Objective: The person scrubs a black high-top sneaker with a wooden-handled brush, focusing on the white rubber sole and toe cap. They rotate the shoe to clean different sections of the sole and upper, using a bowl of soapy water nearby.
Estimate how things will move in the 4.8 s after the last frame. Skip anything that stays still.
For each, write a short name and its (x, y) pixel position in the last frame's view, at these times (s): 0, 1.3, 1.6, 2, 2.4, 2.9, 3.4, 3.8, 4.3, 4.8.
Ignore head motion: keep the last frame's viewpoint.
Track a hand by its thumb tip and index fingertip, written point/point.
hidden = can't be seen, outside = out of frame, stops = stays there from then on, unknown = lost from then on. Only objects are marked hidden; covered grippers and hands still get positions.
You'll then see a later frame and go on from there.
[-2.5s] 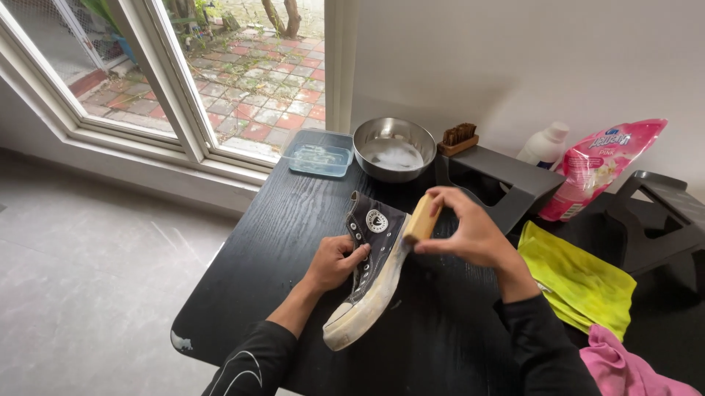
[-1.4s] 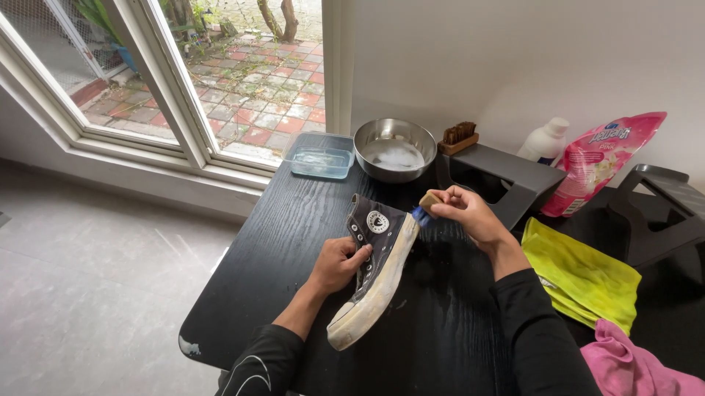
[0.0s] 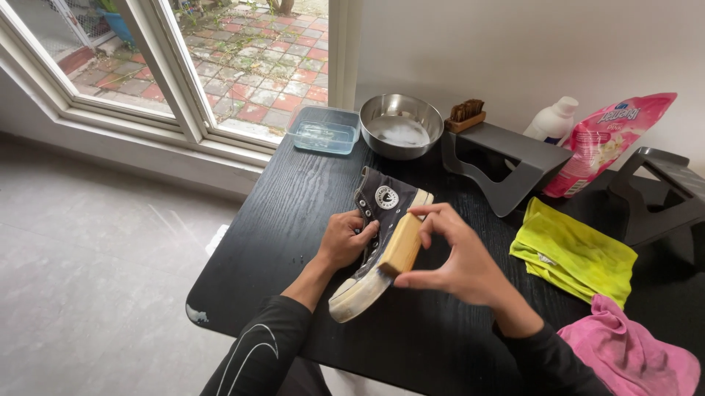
wooden brush with blue bristles: (400, 246) (429, 202) (438, 201) (436, 214) (439, 216) (424, 219) (440, 179) (426, 195) (442, 182) (442, 197)
right hand: (398, 289)/(430, 252) (421, 229)/(456, 213) (429, 229)/(462, 213) (430, 249)/(460, 223) (432, 247)/(464, 224) (424, 254)/(452, 223) (435, 196)/(461, 188) (420, 224)/(449, 202) (432, 203)/(464, 192) (445, 222)/(464, 203)

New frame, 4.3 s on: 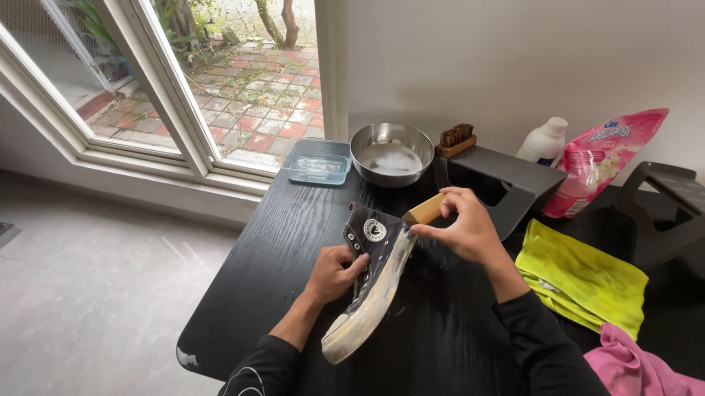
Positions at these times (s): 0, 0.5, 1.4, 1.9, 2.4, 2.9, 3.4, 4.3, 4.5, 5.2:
wooden brush with blue bristles: (425, 211) (428, 226) (424, 215) (399, 297) (424, 307) (419, 300) (427, 283) (427, 282) (409, 304) (431, 301)
left hand: (366, 256)/(351, 276) (367, 257)/(352, 275) (368, 259)/(354, 276) (364, 257)/(358, 267) (358, 252)/(358, 267) (363, 252)/(359, 271) (361, 254)/(362, 271) (363, 256)/(366, 270) (368, 255)/(363, 271) (369, 257)/(362, 278)
right hand: (416, 233)/(448, 221) (431, 252)/(451, 230) (418, 239)/(446, 222) (405, 343)/(433, 301) (424, 349)/(455, 315) (407, 338)/(445, 315) (414, 312)/(449, 295) (411, 309)/(451, 293) (395, 341)/(437, 318) (412, 340)/(453, 320)

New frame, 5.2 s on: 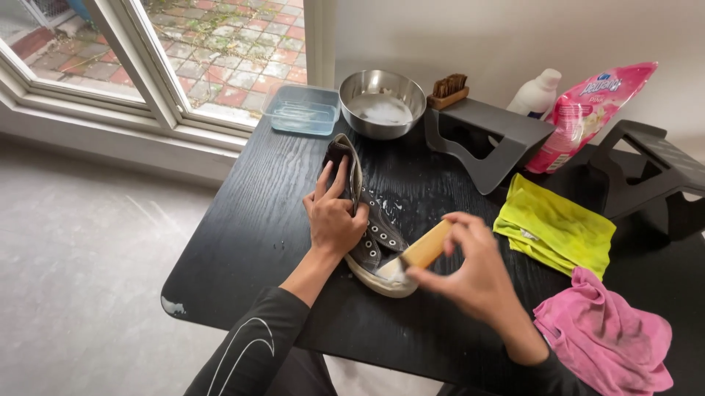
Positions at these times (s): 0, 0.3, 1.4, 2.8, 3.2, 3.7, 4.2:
black high-top sneaker: (374, 228) (375, 228) (372, 231) (368, 251) (369, 246) (373, 225) (368, 220)
wooden brush with blue bristles: (426, 246) (404, 250) (436, 254) (477, 261) (473, 232) (458, 224) (433, 237)
left hand: (362, 207)/(354, 227) (361, 207)/(353, 227) (360, 209)/(352, 226) (318, 245)/(299, 253) (325, 243)/(307, 249) (344, 233)/(313, 238) (325, 212)/(308, 235)
right hand: (406, 283)/(446, 264) (390, 285)/(429, 260) (421, 282)/(458, 268) (465, 296)/(495, 268) (458, 264)/(497, 236) (442, 258)/(477, 220) (420, 271)/(452, 236)

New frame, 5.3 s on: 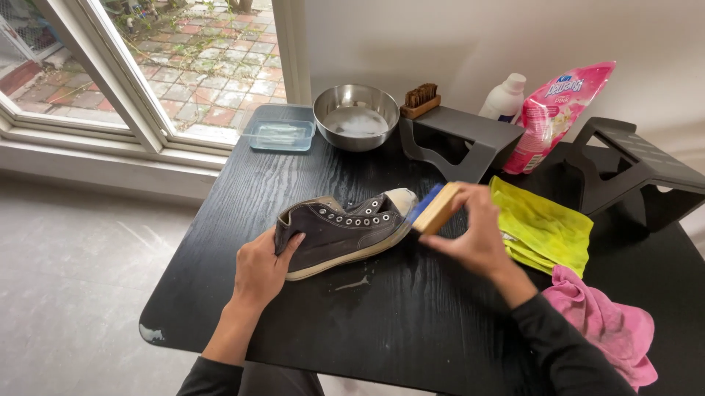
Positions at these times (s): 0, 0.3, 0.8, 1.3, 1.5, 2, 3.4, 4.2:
wooden brush with blue bristles: (434, 209) (432, 216) (439, 185) (423, 196) (412, 204) (408, 206) (431, 222) (406, 238)
right hand: (424, 244)/(459, 214) (424, 250)/(453, 219) (434, 216)/(462, 181) (424, 230)/(438, 194) (423, 236)/(424, 200) (428, 233)/(422, 200) (413, 250)/(456, 239) (394, 274)/(434, 256)

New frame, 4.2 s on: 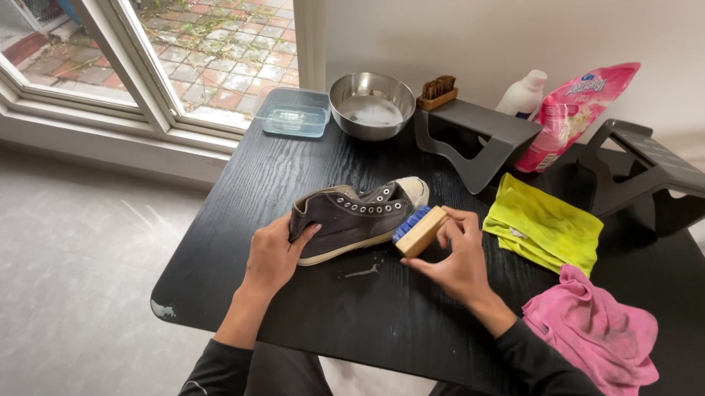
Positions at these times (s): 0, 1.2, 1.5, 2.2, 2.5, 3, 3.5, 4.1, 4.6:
wooden brush with blue bristles: (419, 231) (419, 235) (421, 240) (448, 193) (434, 201) (427, 208) (427, 209) (419, 192) (422, 214)
left hand: (319, 226)/(304, 236) (321, 225)/(306, 233) (320, 227)/(307, 233) (321, 227)/(306, 229) (319, 226)/(302, 229) (321, 226)/(300, 233) (319, 224)/(299, 232) (318, 223)/(300, 229) (315, 212)/(298, 217)
right hand: (405, 266)/(447, 249) (411, 271)/(446, 252) (413, 277)/(447, 258) (450, 232)/(470, 202) (449, 229)/(451, 203) (448, 237)/(445, 211) (449, 240)/(445, 216) (441, 218)/(438, 193) (439, 241)/(445, 205)

